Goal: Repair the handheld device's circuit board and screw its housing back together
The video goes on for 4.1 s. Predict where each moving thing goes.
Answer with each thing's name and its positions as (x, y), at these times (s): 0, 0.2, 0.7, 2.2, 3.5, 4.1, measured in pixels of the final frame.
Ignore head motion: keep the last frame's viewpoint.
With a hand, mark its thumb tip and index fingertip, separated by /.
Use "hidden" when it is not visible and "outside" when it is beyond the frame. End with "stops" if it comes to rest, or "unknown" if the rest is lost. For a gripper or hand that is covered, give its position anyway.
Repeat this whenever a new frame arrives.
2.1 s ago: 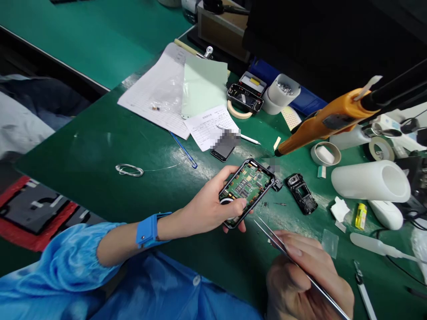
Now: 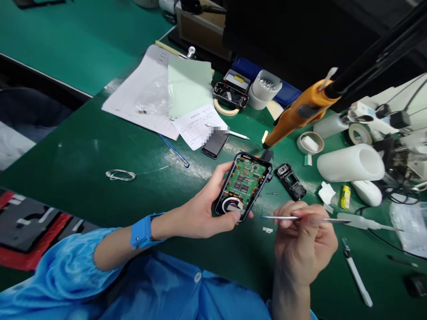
metal tweezers: (306, 219) (327, 225) (327, 230) (263, 208) stops
left hand: (248, 216)/(245, 166) (246, 208)/(244, 166) (243, 197)/(238, 162) (239, 191)/(239, 192) stops
right hand: (314, 211)/(290, 218) (335, 214)/(309, 218) (328, 220)/(306, 223) (237, 207)/(241, 204) stops

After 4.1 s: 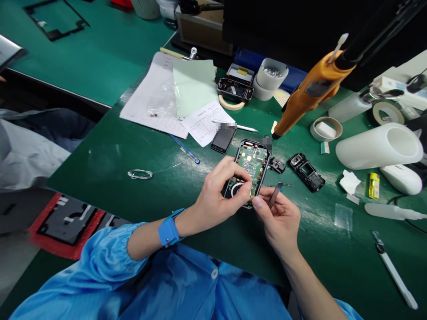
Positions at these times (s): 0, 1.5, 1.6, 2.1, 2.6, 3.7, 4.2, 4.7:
left hand: (248, 180)/(248, 184) (253, 183)/(258, 184) (253, 183)/(258, 184) (254, 184)/(255, 183) (256, 190)/(254, 173) (260, 182)/(256, 174) (259, 186)/(258, 174) (259, 186)/(258, 174)

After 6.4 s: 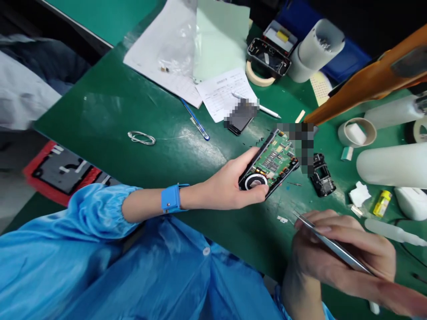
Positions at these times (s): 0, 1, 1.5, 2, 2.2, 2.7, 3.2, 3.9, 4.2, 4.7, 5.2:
open handheld device with green circuit board: (271, 163) (274, 165) (279, 172) (277, 169) (275, 171) (273, 168) (274, 168) (272, 168) stops
metal tweezers: (337, 249) (321, 236) (314, 234) (320, 230) (318, 230) (313, 233) (314, 233) (302, 234) stops
left hand: (272, 190)/(269, 171) (276, 178)/(275, 169) (273, 185)/(276, 176) (284, 184)/(277, 175) (285, 183)/(276, 173) (282, 180)/(274, 167) (280, 180)/(273, 170) (272, 181)/(271, 172) stops
right hand: outside/(313, 232) (284, 206)/(293, 210) (280, 206)/(285, 212) (287, 202)/(293, 212) (286, 200)/(293, 208) (286, 204)/(292, 211) (286, 204)/(290, 213) (280, 207)/(278, 211) (282, 207)/(283, 213) (280, 208)/(278, 213) (282, 204)/(284, 213)

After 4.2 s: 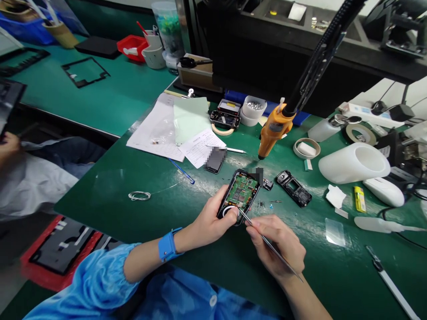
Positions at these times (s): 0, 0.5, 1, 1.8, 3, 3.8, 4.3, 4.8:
metal tweezers: (270, 245) (268, 245) (269, 243) (268, 243) (271, 245) (275, 218) (261, 242) (269, 243)
right hand: (250, 224)/(249, 229) (248, 226)/(246, 231) (250, 222)/(250, 229) (249, 223)/(247, 227) (248, 224)/(245, 227) (258, 205)/(259, 217) (244, 223)/(240, 224) (248, 224)/(247, 224)

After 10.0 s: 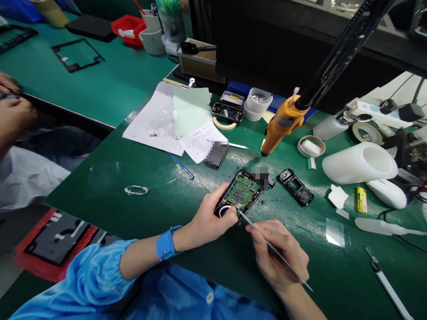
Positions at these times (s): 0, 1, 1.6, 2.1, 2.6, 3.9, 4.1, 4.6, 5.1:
open handheld device with green circuit board: (240, 196) (240, 193) (241, 193) (240, 194) (236, 193) (224, 212) (217, 216) (206, 218) (206, 218)
metal tweezers: (275, 251) (265, 245) (265, 249) (264, 248) (323, 243) hidden hidden (235, 240) hidden
small black module: (271, 183) (271, 183) (271, 183) (271, 183) (271, 183) (272, 184) (275, 188) (236, 208) (226, 209)
left hand: (239, 207)/(239, 203) (238, 208)/(239, 200) (237, 208)/(239, 200) (236, 207)/(238, 199) (245, 207)/(241, 194) (212, 220)/(229, 199) (205, 223)/(222, 198) (233, 215)/(236, 200) (218, 215)/(228, 206)
right hand: (254, 225)/(252, 233) (247, 223)/(245, 228) (245, 225)/(243, 229) (245, 225)/(243, 228) (312, 232)/(290, 231) (268, 186)/(270, 183) (268, 191)/(271, 193) (243, 221)/(234, 221) (232, 213)/(233, 211)

